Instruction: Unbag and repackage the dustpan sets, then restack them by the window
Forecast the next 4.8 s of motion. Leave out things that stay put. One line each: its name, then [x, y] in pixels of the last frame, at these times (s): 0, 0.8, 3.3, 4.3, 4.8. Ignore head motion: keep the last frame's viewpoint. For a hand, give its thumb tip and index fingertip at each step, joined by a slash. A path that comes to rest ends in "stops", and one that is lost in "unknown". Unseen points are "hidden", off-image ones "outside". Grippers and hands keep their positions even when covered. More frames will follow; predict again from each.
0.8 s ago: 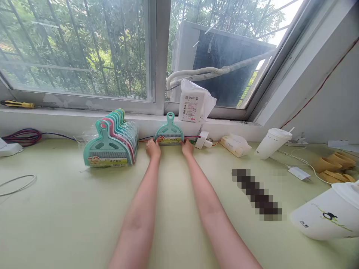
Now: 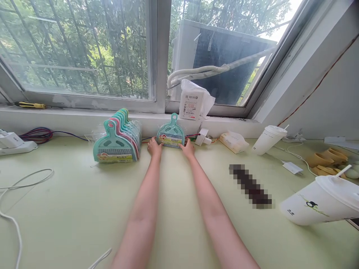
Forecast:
teal dustpan and brush set: [171, 134] [163, 132] stops
teal dustpan: [114, 147] [114, 147] [171, 172] [173, 189] [165, 202]
teal hand brush: [113, 143] [113, 143] [169, 169] [169, 186] [162, 200]
yellow label card: [115, 158] [115, 158] [176, 184] [183, 203] [176, 217]
clear plastic bag: [112, 146] [112, 146] [169, 176] [168, 195] [156, 206]
left hand: [162, 144]/[156, 138] [154, 141]/[148, 139] [157, 195]/[158, 185] [141, 189]/[147, 188] [143, 191]/[141, 185]
right hand: [179, 143]/[185, 138] [176, 140]/[176, 142] unknown

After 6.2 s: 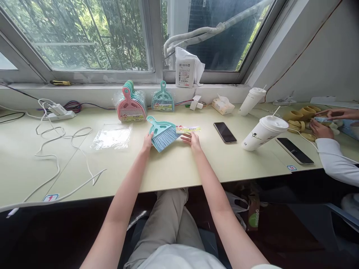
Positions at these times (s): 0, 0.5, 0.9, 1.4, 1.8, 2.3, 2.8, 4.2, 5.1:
teal dustpan: [163, 134] [168, 137] [173, 138] [173, 141] [173, 143] [170, 142] [169, 140] [160, 142] [181, 145]
teal hand brush: [162, 134] [166, 136] [170, 138] [174, 139] [175, 140] [174, 139] [180, 145] [189, 145] [179, 143]
yellow label card: [188, 129] [199, 131] stops
left hand: [154, 131]/[156, 132] [158, 132]/[161, 135] [165, 135]/[168, 132] [169, 137]/[171, 131] [167, 136]/[171, 131] [167, 136]/[169, 131] [160, 135]/[162, 131] [148, 134]/[148, 135] [171, 146]/[170, 148]
right hand: [191, 131]/[187, 132] [189, 130]/[183, 133] [172, 137]/[173, 134] [175, 135]/[179, 134] [176, 134]/[178, 135] [175, 134]/[177, 135] [181, 133]/[180, 138] [188, 137]/[191, 138] [177, 140]/[178, 140]

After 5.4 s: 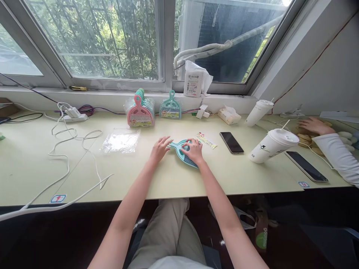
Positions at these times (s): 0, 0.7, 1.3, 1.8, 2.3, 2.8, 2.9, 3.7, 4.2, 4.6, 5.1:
teal dustpan: [186, 152] [185, 155] [171, 142] [164, 137] [165, 138] [170, 136] [170, 136] [170, 135] [171, 136] [173, 136] [181, 132]
teal hand brush: [185, 151] [184, 153] [170, 141] [163, 137] [164, 137] [168, 133] [168, 133] [168, 132] [169, 133] [171, 133] [179, 130]
yellow label card: [207, 140] [207, 140] [210, 142] [195, 142] [191, 139] [174, 140] [174, 140] [172, 141] [173, 142] [175, 141] [183, 138]
clear plastic bag: [121, 141] [121, 141] [121, 141] [121, 141] [121, 141] [121, 141] [121, 141] [121, 141] [121, 141] [121, 141] [145, 133]
left hand: [170, 147]/[174, 142] [169, 149]/[174, 147] [166, 143]/[163, 138] [157, 139]/[156, 136] [160, 139]/[159, 136] [169, 142]/[166, 136] [170, 144]/[165, 136] [167, 144]/[164, 136] [167, 144]/[165, 135] [157, 136]/[159, 134] [149, 141]/[152, 140]
right hand: [182, 148]/[183, 148] [180, 149]/[181, 150] [190, 133]/[191, 133] [198, 143]/[193, 140] [192, 139]/[192, 137] [171, 144]/[174, 135] [172, 144]/[174, 135] [179, 139]/[183, 135] [176, 143]/[177, 142] [177, 143]/[178, 141] [184, 141]/[186, 138]

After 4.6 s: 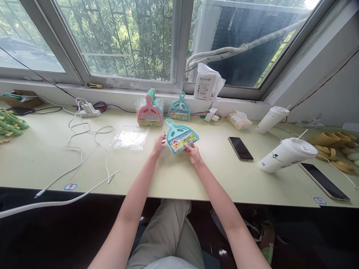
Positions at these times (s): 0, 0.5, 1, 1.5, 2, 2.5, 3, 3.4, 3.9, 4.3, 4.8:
teal dustpan: [181, 137] [189, 134] [189, 136] [183, 144] [180, 140] [183, 134] [183, 133] [185, 133] [184, 133] [186, 133] [183, 136]
teal hand brush: [179, 134] [188, 132] [187, 133] [180, 142] [178, 137] [181, 132] [181, 131] [183, 131] [183, 131] [184, 131] [181, 133]
yellow label card: [184, 142] [192, 139] [193, 140] [187, 146] [184, 144] [186, 140] [186, 140] [188, 139] [187, 141] [190, 140] [188, 141]
clear plastic bag: [130, 138] [153, 132] [161, 138] [154, 136] [162, 126] [173, 128] [174, 126] [177, 127] [177, 128] stops
left hand: [165, 136]/[167, 134] [157, 140]/[160, 139] [164, 144]/[165, 142] [155, 138]/[158, 137] [160, 132]/[149, 128] [175, 141]/[180, 140] [176, 143]/[180, 140] [180, 143]/[183, 139] [179, 143]/[175, 134] [181, 143]/[179, 139] [176, 144]/[177, 144]
right hand: [185, 144]/[186, 142] [192, 142]/[193, 140] [194, 143]/[194, 141] [188, 148]/[187, 145] [185, 145]/[185, 143] [187, 143]/[188, 141] [187, 143]/[189, 141] [188, 142]/[190, 140] [187, 143]/[189, 141] [189, 143]/[190, 140] [186, 144]/[187, 142]

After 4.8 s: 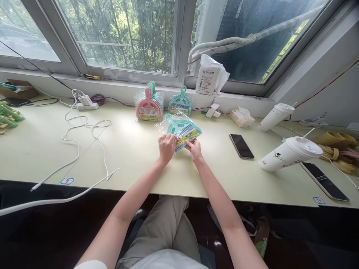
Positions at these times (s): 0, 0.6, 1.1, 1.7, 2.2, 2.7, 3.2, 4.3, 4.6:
yellow label card: [187, 137] [189, 135] [188, 135] [188, 135] [187, 137] [189, 135] [189, 136] [179, 138] [179, 142]
clear plastic bag: [177, 126] [176, 127] [173, 130] [174, 129] [181, 131] [185, 130] [185, 130] [177, 134] [177, 135]
left hand: [175, 140]/[177, 140] [179, 143]/[185, 140] [178, 144]/[185, 135] [179, 144]/[186, 135] [173, 136]/[164, 126] [181, 137]/[183, 135] [180, 139]/[182, 134] [169, 139]/[172, 137] [171, 142]/[174, 140]
right hand: [186, 140]/[187, 138] [185, 141]/[186, 138] [183, 141]/[184, 138] [184, 140]/[184, 138] [186, 139]/[188, 137] [190, 138]/[191, 136] [190, 138]/[191, 136] [194, 139]/[191, 134] [193, 138]/[189, 136]

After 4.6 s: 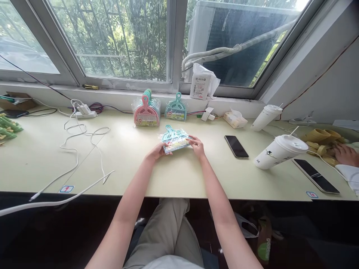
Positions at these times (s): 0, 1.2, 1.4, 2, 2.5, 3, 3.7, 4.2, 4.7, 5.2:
teal dustpan: [175, 139] [181, 133] [180, 133] [175, 120] [175, 109] stops
teal hand brush: [174, 136] [182, 130] [181, 130] [175, 117] [175, 107] stops
yellow label card: [177, 145] [180, 141] [179, 141] [175, 128] [174, 117] stops
clear plastic bag: [174, 139] [181, 135] [180, 135] [175, 121] [175, 111] stops
pink dustpan and brush set: [146, 114] [146, 114] [146, 114] [146, 114] [146, 114] [146, 114] [146, 114] [133, 131] [132, 143] [160, 157]
yellow label card: [146, 123] [146, 123] [146, 123] [146, 123] [146, 123] [146, 123] [146, 123] [128, 138] [137, 151] [148, 166]
left hand: [169, 146]/[172, 144] [166, 139]/[164, 133] [166, 140]/[167, 137] [165, 127]/[166, 125] [163, 116]/[165, 112] [164, 115]/[164, 110] [168, 115]/[166, 106] [144, 120]/[142, 114] [133, 143]/[130, 136] [156, 147]/[154, 141]
right hand: [189, 141]/[186, 139] [189, 142]/[194, 139] [189, 142]/[193, 137] [186, 128]/[188, 123] [183, 118]/[186, 110] [182, 117]/[187, 109] [181, 115]/[188, 109] [182, 119]/[191, 114] [178, 141]/[178, 134] [174, 151]/[172, 148]

